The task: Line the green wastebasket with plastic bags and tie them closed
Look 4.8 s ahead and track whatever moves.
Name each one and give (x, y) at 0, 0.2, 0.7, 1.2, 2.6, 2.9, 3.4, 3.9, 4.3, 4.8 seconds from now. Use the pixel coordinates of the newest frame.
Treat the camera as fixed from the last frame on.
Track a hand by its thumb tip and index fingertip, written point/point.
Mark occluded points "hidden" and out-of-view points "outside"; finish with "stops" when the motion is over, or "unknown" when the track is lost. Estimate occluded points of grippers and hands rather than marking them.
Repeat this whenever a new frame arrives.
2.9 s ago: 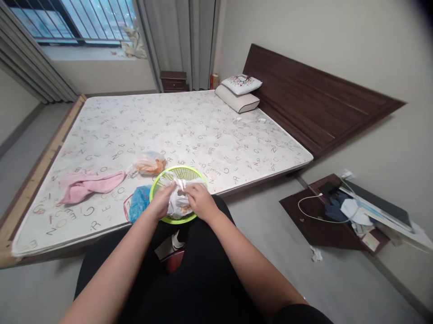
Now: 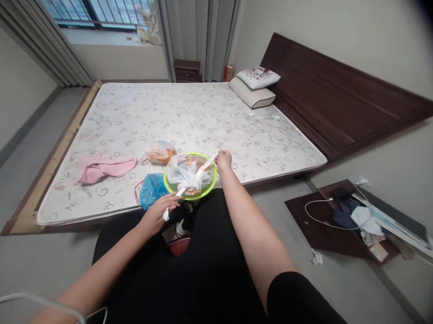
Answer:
large white and orange plastic bag: (189, 175) (190, 179) (150, 152) (95, 177) stops
left hand: (173, 206)/(179, 206) (174, 200)/(168, 185) (155, 182)/(157, 181) (108, 196)/(89, 194) (143, 205)/(144, 202) (144, 205)/(144, 204) (145, 206)/(144, 206) (145, 207)/(145, 204) (145, 207)/(146, 204) (145, 204)/(147, 200)
right hand: (218, 149)/(218, 152) (212, 151)/(215, 154) (131, 184)/(127, 180) (204, 192)/(200, 188) (218, 192)/(220, 190) (218, 193)/(219, 190) (217, 194)/(218, 192) stops

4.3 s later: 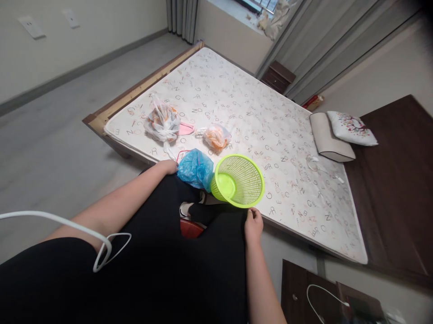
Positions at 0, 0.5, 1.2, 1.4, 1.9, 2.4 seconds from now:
blue plastic bag with red drawstring: (196, 169) (197, 169) (191, 169) (192, 170) (199, 184) (178, 211)
left hand: (179, 172)/(179, 169) (182, 169)/(184, 167) (181, 163)/(175, 161) (181, 164)/(175, 163) (174, 166)/(174, 172) (147, 196)/(149, 199)
right hand: (250, 210)/(248, 209) (250, 210)/(248, 208) (249, 210)/(248, 208) (250, 211)/(248, 208) (213, 211)/(209, 208) (197, 196)/(197, 195)

